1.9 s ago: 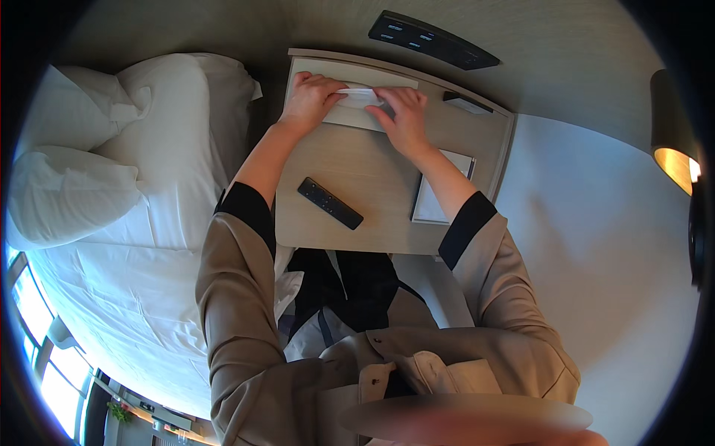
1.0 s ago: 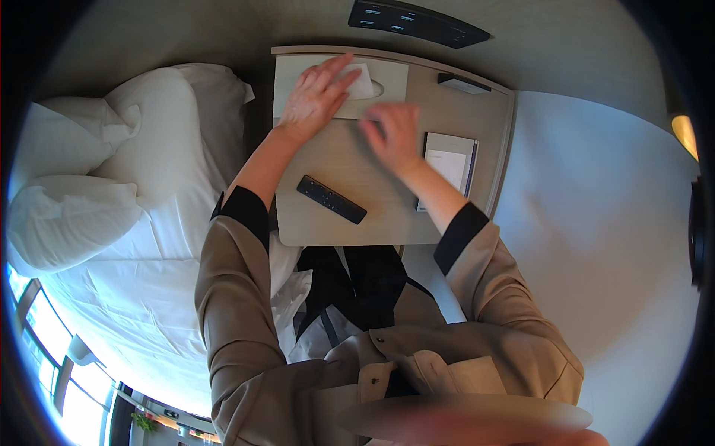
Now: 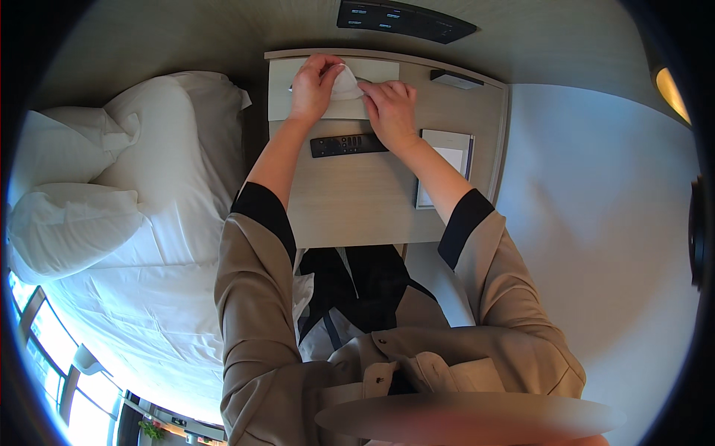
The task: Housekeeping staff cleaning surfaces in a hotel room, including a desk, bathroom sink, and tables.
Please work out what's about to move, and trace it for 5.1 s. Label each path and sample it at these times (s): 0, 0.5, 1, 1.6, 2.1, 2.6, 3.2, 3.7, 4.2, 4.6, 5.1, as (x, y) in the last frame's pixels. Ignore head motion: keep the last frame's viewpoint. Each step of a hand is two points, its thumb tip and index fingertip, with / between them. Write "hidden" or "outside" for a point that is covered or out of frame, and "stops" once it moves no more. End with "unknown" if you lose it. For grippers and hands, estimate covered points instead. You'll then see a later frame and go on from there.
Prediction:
white tissue: (346, 84) (342, 82) (341, 81) (330, 80) (346, 81) (335, 82) stops
white duvet: (145, 329) (145, 329) (145, 329) (145, 329) (145, 329) (145, 329) (145, 329) (145, 329) (223, 362) (235, 318) (233, 316)
left hand: (341, 67)/(339, 65) (337, 65)/(335, 63) (334, 65)/(333, 61) (295, 106)/(312, 89) (308, 119)/(323, 98) (327, 260)/(334, 248) (322, 296)/(325, 287) (329, 380)/(324, 376) (320, 298)/(305, 299) (319, 305)/(317, 303) (353, 312)/(357, 309)
right hand: (367, 100)/(362, 85) (367, 101)/(361, 90) (366, 105)/(354, 92) (345, 106)/(332, 88) (367, 122)/(365, 100) (449, 170)/(479, 160) (459, 150)/(460, 130) (392, 250)/(387, 239) (306, 231)/(292, 198) (309, 228)/(305, 214) (333, 220)/(337, 208)

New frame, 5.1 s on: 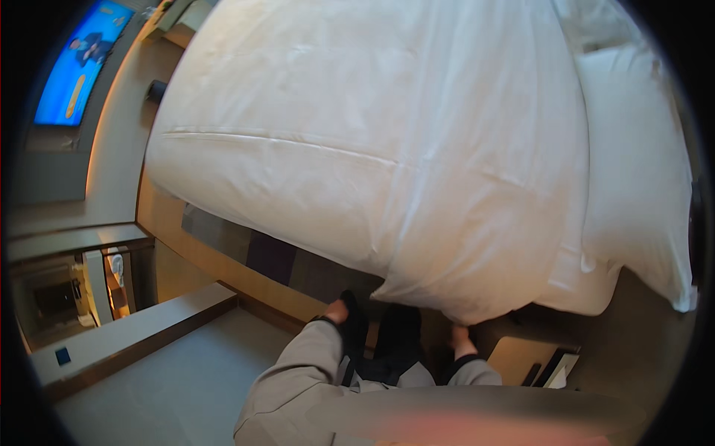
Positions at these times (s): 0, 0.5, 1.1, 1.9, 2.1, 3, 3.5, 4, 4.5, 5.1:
orange cleaning cloth: hidden hidden hidden hidden hidden hidden (159, 368) (148, 380) (135, 370) (103, 285)
left hand: (346, 307)/(344, 309) (276, 330)/(279, 329) (182, 262)/(183, 260) (139, 299)/(141, 299) (144, 315)/(146, 314) (156, 367)/(158, 367) (172, 378)/(173, 378) (162, 387)/(163, 383) (137, 369)/(136, 366) (122, 338)/(120, 336)
right hand: (453, 321)/(454, 321) (361, 301)/(363, 295) (263, 184)/(270, 183) (153, 209)/(156, 208) (157, 213)/(159, 209) (145, 355)/(147, 355) (162, 375)/(163, 371) (146, 379)/(149, 379) (128, 368)/(132, 369) (103, 285)/(99, 281)

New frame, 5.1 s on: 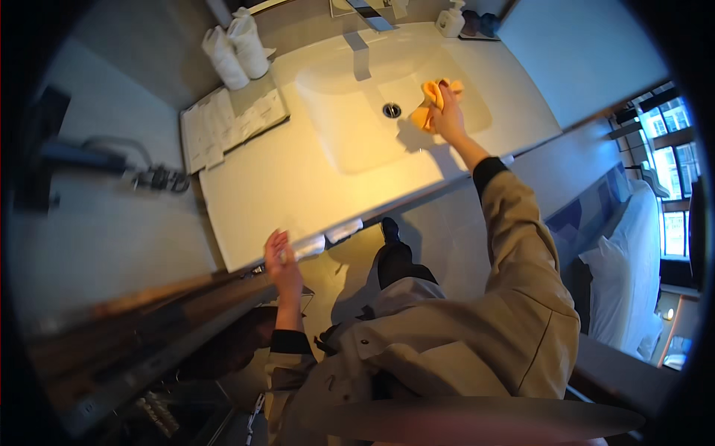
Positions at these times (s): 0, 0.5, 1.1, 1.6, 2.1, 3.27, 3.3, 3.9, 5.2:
orange cleaning cloth: (436, 104) (399, 69) (378, 161) (429, 144) (429, 128) (395, 147) (399, 158) (461, 146) (296, 61)
left hand: (288, 245)/(277, 231) (281, 229)/(276, 219) (284, 232)/(277, 221) (283, 234)/(275, 224) (281, 233)/(274, 223) (283, 231)/(275, 220) (283, 231)/(275, 221) (282, 230)/(274, 220) (291, 232)/(282, 219)
right hand: (433, 103)/(438, 85) (376, 57)/(390, 56) (388, 169)/(371, 170) (430, 141)/(420, 141) (430, 124)/(419, 121) (407, 146)/(402, 150) (415, 162)/(411, 168) (466, 136)/(460, 142) (288, 77)/(285, 71)

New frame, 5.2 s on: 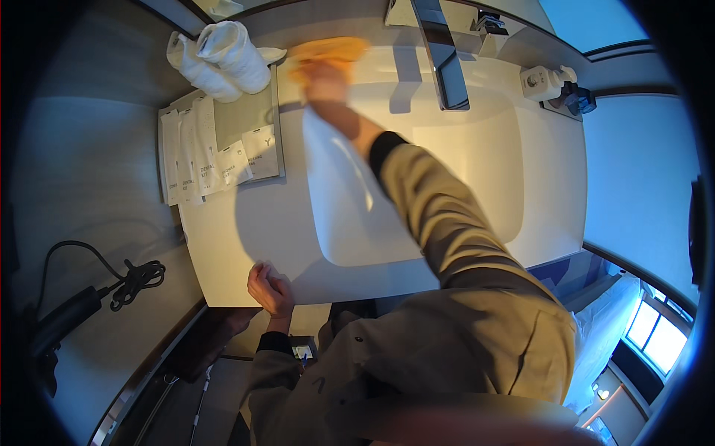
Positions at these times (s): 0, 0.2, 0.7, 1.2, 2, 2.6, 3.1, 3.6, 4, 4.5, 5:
orange cleaning cloth: (325, 59) (303, 69) (496, 61) (491, 55) (511, 51) (446, 36) (452, 56) (505, 60) (476, 42) (479, 36) (470, 36)
right hand: (309, 80)/(307, 68) (293, 97)/(289, 89) (480, 66)/(496, 65) (508, 53)/(513, 55) (498, 30)/(508, 34) (417, 33)/(439, 16) (421, 37)/(442, 20) (532, 64)/(526, 56) (484, 25)/(494, 21) (468, 28)/(485, 22) (480, 33)/(490, 24)

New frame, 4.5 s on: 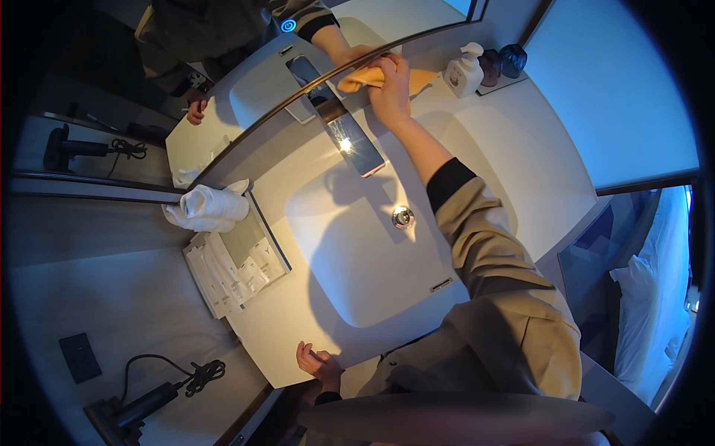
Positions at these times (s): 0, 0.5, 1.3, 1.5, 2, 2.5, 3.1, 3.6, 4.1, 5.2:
orange cleaning cloth: (382, 79) (375, 84) (326, 132) (318, 108) (357, 136) (419, 186) (322, 126) (318, 108) (318, 104) (360, 99)
right hand: (370, 78)/(378, 64) (382, 75)/(383, 62) (330, 124)/(323, 105) (327, 103)/(317, 92) (358, 120)/(343, 108) (414, 167)/(408, 157) (324, 106)/(331, 107) (340, 92)/(345, 85) (279, 115)/(301, 98) (343, 89)/(342, 80)

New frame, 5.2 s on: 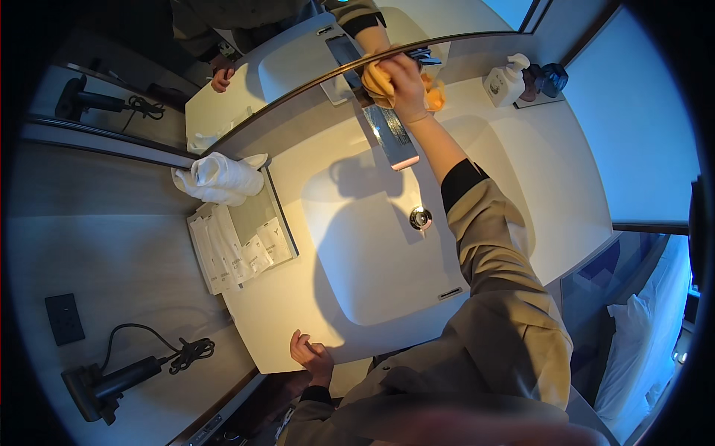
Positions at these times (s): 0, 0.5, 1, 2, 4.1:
orange cleaning cloth: (397, 87) (375, 100) (325, 115) (428, 110) (322, 1)
right hand: (380, 75)/(381, 65) (367, 112)/(370, 106) (294, 116)/(300, 110) (444, 99)/(449, 88) (353, 27)/(344, 17)

